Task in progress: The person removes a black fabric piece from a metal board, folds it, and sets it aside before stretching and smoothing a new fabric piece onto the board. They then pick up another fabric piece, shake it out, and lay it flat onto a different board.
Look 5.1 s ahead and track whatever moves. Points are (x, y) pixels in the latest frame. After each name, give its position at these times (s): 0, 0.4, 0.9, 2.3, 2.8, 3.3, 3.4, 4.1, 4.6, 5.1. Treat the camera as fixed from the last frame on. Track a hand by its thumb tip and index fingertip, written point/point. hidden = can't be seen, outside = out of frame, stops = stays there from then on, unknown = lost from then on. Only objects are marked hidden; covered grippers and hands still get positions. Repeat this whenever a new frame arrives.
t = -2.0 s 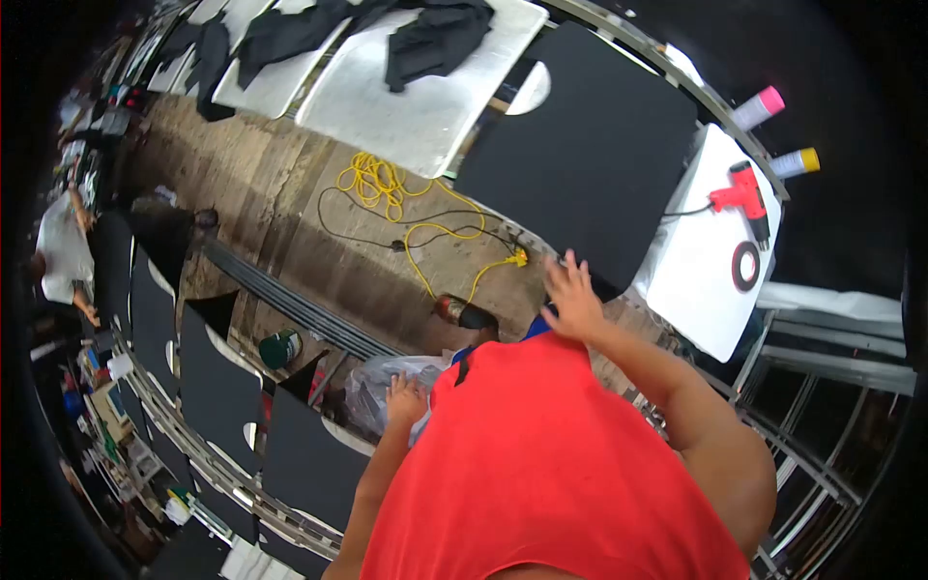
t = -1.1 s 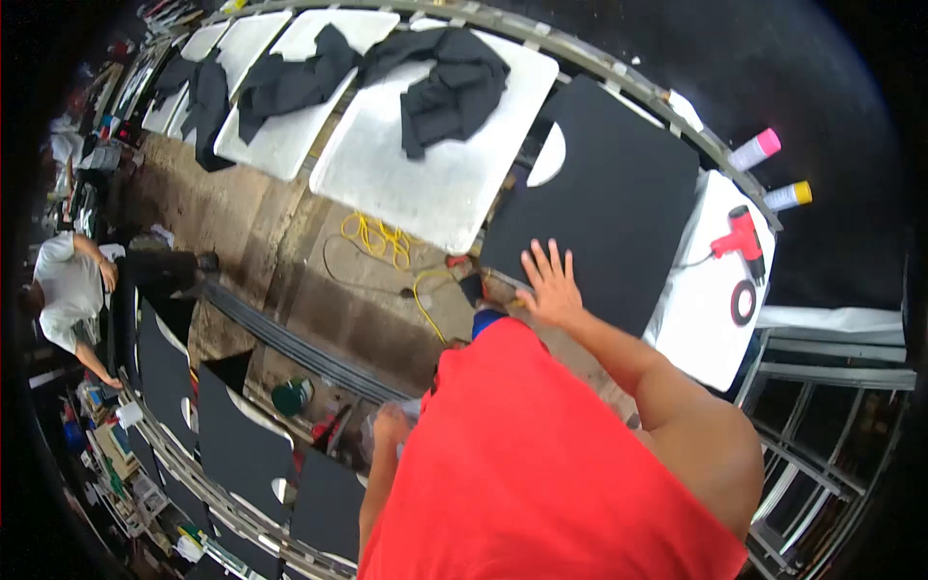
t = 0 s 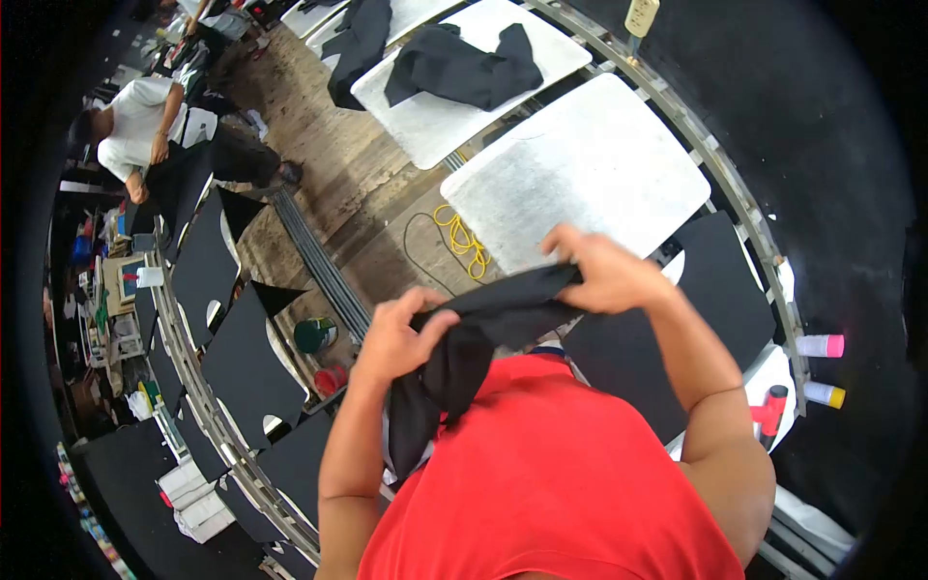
black fabric shirt panel: (471, 331) (475, 291) (379, 275) (352, 464) (369, 453) (373, 460) (375, 459) (352, 419) (386, 380) (430, 392)
left hand: (442, 313)/(440, 303) (434, 360)/(401, 302) (123, 313)/(119, 289) (151, 527)/(196, 539) (235, 504)/(211, 507) (211, 504)/(178, 496) (210, 500)/(178, 496) (277, 429)/(265, 404) (341, 379)/(340, 369) (292, 384)/(289, 359)
right hand: (566, 289)/(554, 248) (439, 353)/(430, 300) unknown

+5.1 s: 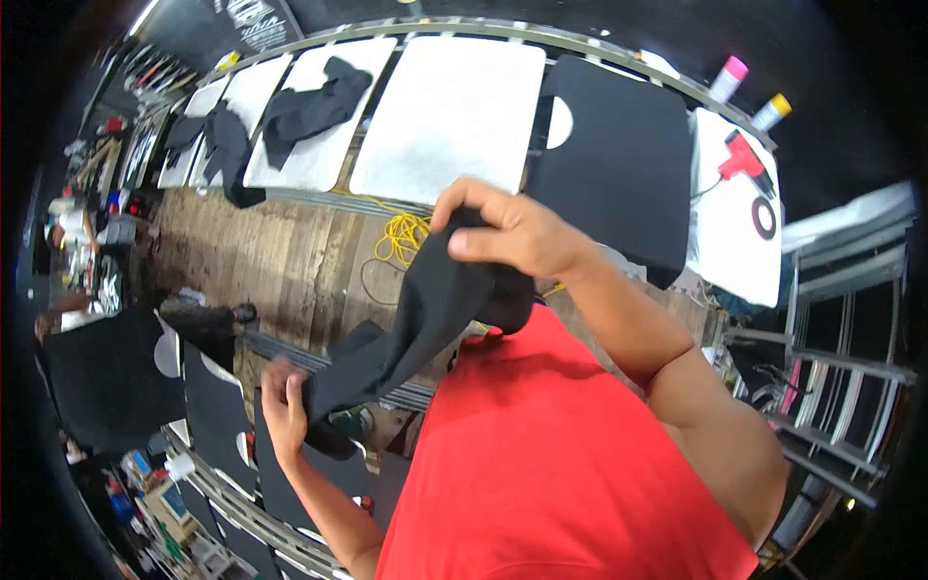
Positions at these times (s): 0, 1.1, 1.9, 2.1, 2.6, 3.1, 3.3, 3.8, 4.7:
black fabric shirt panel: (432, 304) (396, 317) (421, 298) (426, 293) (434, 274) (470, 243) (446, 285) (500, 254) (369, 330)
left hand: (305, 379)/(294, 363) (375, 337)/(364, 304) (387, 311)/(378, 297) (393, 305)/(385, 292) (437, 310)/(416, 254) (353, 347)/(348, 332) (430, 309)/(399, 250) (390, 368)/(387, 358) (251, 395)/(252, 380)
right hand: (456, 258)/(433, 238) (529, 224)/(539, 197) (563, 178)/(560, 187) (566, 177)/(563, 186) (473, 274)/(437, 219) (490, 194)/(490, 178) (426, 271)/(417, 266) (642, 58)/(624, 36) (530, 205)/(526, 207)

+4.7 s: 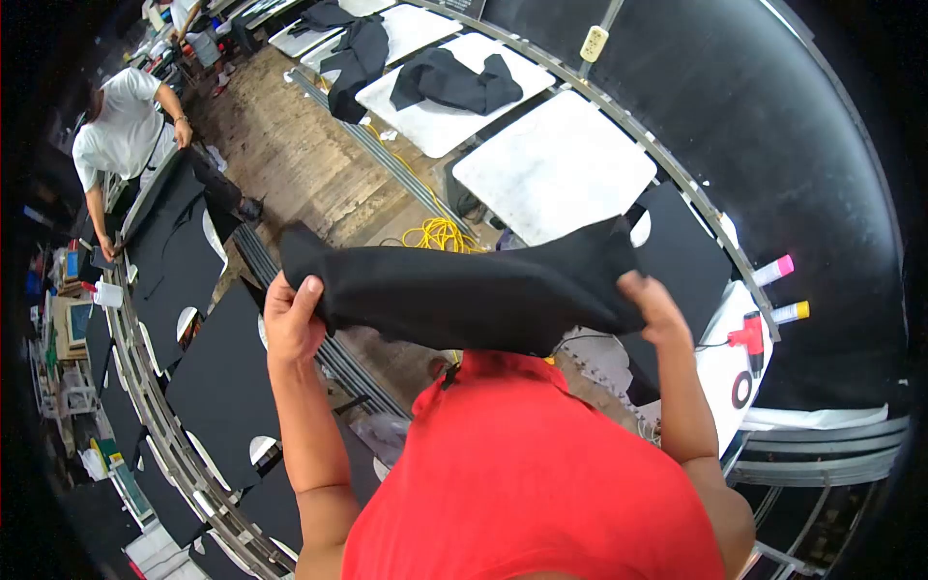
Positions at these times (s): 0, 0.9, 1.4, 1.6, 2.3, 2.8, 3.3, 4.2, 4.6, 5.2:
black fabric shirt panel: (464, 294) (375, 320) (221, 296) (157, 344) (443, 308) (588, 138) (522, 6) (584, 14) (525, 50) (549, 33)
left hand: (311, 276)/(319, 263) (231, 297)/(236, 280) (129, 295)/(124, 252) unknown
right hand: (622, 281)/(614, 280) (587, 305)/(587, 309) (485, 295)/(489, 291) (445, 304)/(444, 302) (642, 239)/(632, 245) (721, 65)/(712, 64) outside outside outside (631, 13)/(626, 10)

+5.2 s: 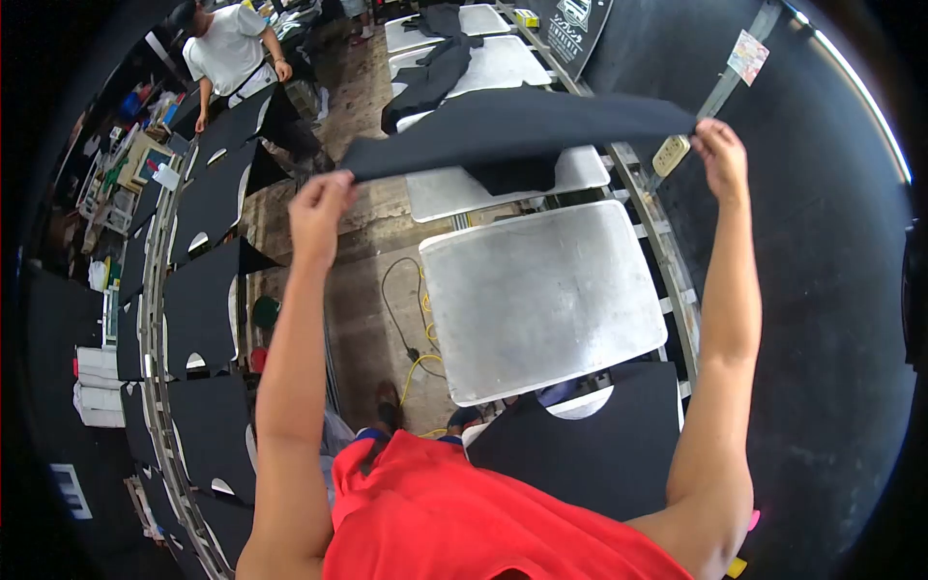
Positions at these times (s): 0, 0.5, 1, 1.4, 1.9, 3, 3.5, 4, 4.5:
black fabric shirt panel: (515, 128) (519, 213) (535, 254) (536, 281) (546, 295) (549, 309) (545, 318) (552, 326) (552, 330)
left hand: (340, 175)/(347, 175) (415, 307)/(415, 304) (435, 366)/(437, 361) (439, 390)/(441, 386) (445, 412)/(447, 409) (450, 440)/(451, 435) unknown
right hand: (703, 124)/(700, 117) (654, 249)/(654, 243) (676, 281)/(676, 277) (686, 304)/(685, 301) (689, 325)/(687, 321) (691, 353)/(691, 350) (692, 359)/(691, 357) (693, 367)/(691, 367) (693, 371)/(692, 372)

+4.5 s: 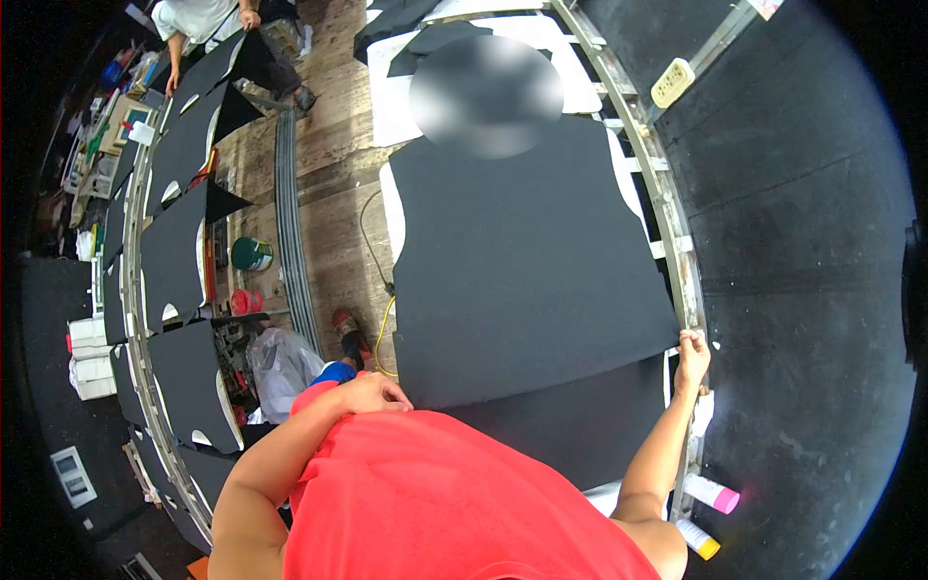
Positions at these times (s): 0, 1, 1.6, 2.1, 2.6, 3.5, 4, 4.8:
left hand: (404, 406)/(407, 403) (406, 408)/(410, 410) (403, 409)/(407, 414) (406, 412)/(410, 415) (450, 166)/(463, 174) (529, 181)/(531, 189) (445, 346)/(451, 334) (427, 363)/(417, 346)
right hand: (684, 329)/(683, 329) (684, 335)/(683, 334) (683, 341)/(682, 340) (678, 346)/(678, 345) (676, 349)/(674, 358) (630, 298)/(632, 294) (617, 315)/(615, 309) (604, 307)/(611, 305)

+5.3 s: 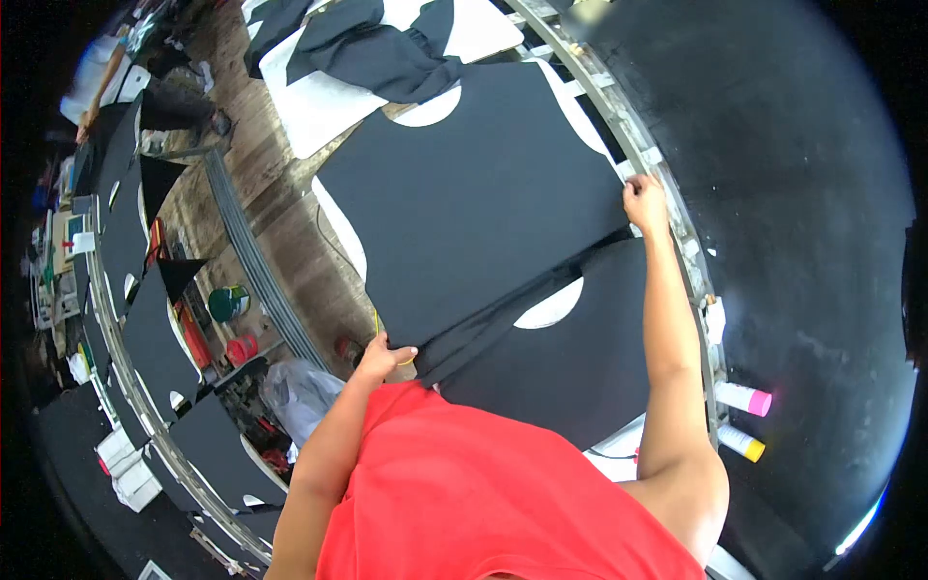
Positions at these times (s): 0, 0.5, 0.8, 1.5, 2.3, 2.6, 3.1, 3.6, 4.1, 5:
black fabric shirt panel: (478, 217) (469, 208) (471, 208) (472, 200) stops
black fabric shirt panel: (377, 55) (377, 55) (377, 55) (377, 55) (377, 55) (377, 55) (377, 55) (377, 55) (372, 43) (91, 145)
left hand: (414, 346)/(407, 332) (420, 357)/(407, 353) (404, 352)/(393, 341) (425, 288)/(410, 246) (341, 370)/(344, 355) (313, 341)/(316, 330) (229, 286)/(233, 281) (228, 301)/(233, 304) (208, 236)/(213, 234) unknown
right hand: (629, 180)/(630, 177) (601, 158)/(607, 152) (616, 165)/(621, 162) (539, 188)/(556, 155) (396, 364)/(391, 323) (392, 250)/(413, 211) (382, 281)/(411, 274) (352, 233)/(373, 240) (305, 38)/(311, 33) unknown

